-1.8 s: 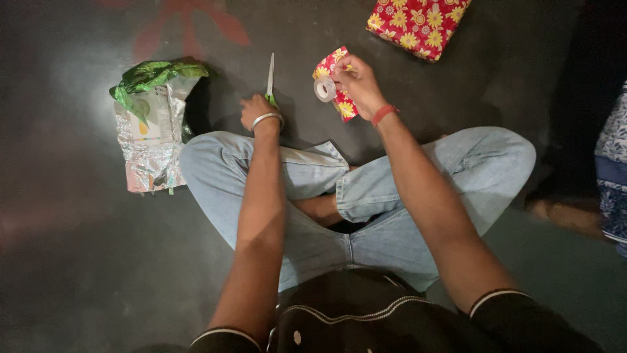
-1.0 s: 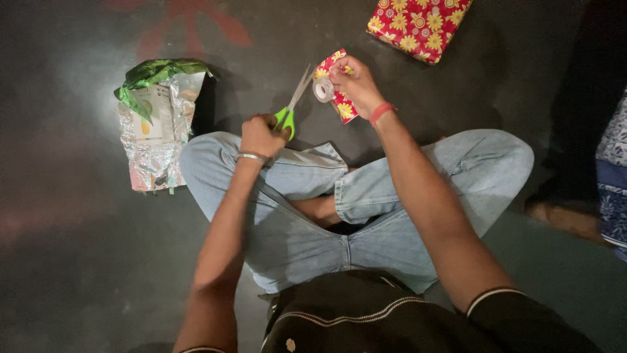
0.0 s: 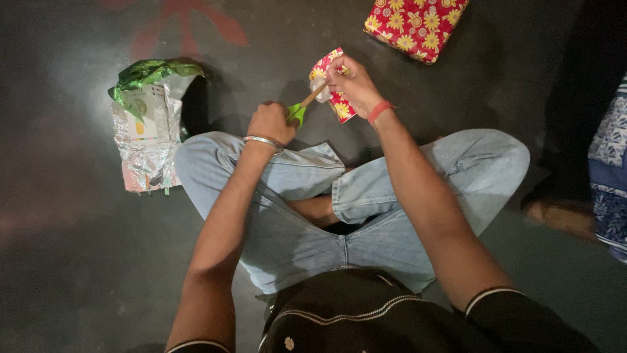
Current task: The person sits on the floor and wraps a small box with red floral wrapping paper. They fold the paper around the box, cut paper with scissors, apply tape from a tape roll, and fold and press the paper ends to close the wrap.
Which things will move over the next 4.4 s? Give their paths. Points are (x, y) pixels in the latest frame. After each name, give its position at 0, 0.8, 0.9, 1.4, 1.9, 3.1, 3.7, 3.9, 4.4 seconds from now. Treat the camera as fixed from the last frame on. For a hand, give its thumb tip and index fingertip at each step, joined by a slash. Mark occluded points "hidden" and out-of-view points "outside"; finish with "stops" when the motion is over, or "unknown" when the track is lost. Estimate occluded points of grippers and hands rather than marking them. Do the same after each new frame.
green-handled scissors: (304, 104) (268, 103) (264, 100) (255, 98) stops
clear tape roll: (319, 90) (315, 94) (315, 94) (315, 94) (316, 91) (290, 75) (281, 74) (283, 73) (281, 67)
left hand: (298, 122)/(286, 117) (271, 113)/(255, 114) (268, 105)/(252, 110) (326, 109)/(306, 82) (317, 97)/(310, 77) (288, 70)/(280, 75) (296, 74)/(279, 75) (293, 71)/(275, 75) (291, 71)/(267, 59)

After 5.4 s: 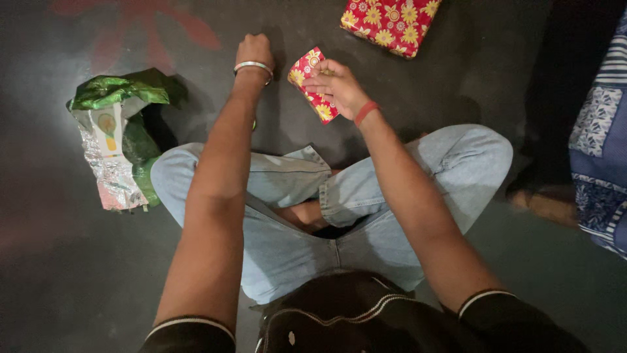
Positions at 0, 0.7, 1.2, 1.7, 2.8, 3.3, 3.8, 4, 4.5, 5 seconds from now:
small box in red floral paper: (315, 85) (318, 86) (319, 84) (317, 83) (320, 82) (315, 72) stops
left hand: (263, 53)/(262, 47) (318, 106)/(316, 98) (321, 102)/(324, 85) (321, 100)/(323, 83) (318, 92)/(289, 88) (315, 86)/(309, 74) (318, 97)/(312, 71) (317, 99)/(311, 72) stops
right hand: (314, 75)/(315, 74) (336, 66)/(335, 63) (337, 71)/(340, 68) (332, 74)/(337, 70) (338, 76)/(340, 70) (332, 64)/(336, 57) (330, 71)/(334, 63) (329, 73)/(332, 64) (330, 75)/(337, 61) (324, 76)/(335, 44)

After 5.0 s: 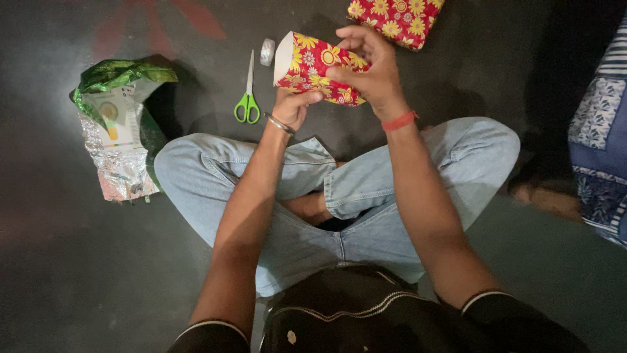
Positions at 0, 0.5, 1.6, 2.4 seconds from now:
small box in red floral paper: (321, 69) (304, 54) (303, 57) (335, 54)
left hand: (320, 97)/(317, 70) (305, 82)/(294, 54) (306, 88)/(294, 59) (324, 99)/(278, 32)
right hand: (332, 71)/(343, 38) (358, 48)/(369, 30) (348, 64)/(365, 46) (336, 87)/(357, 28)

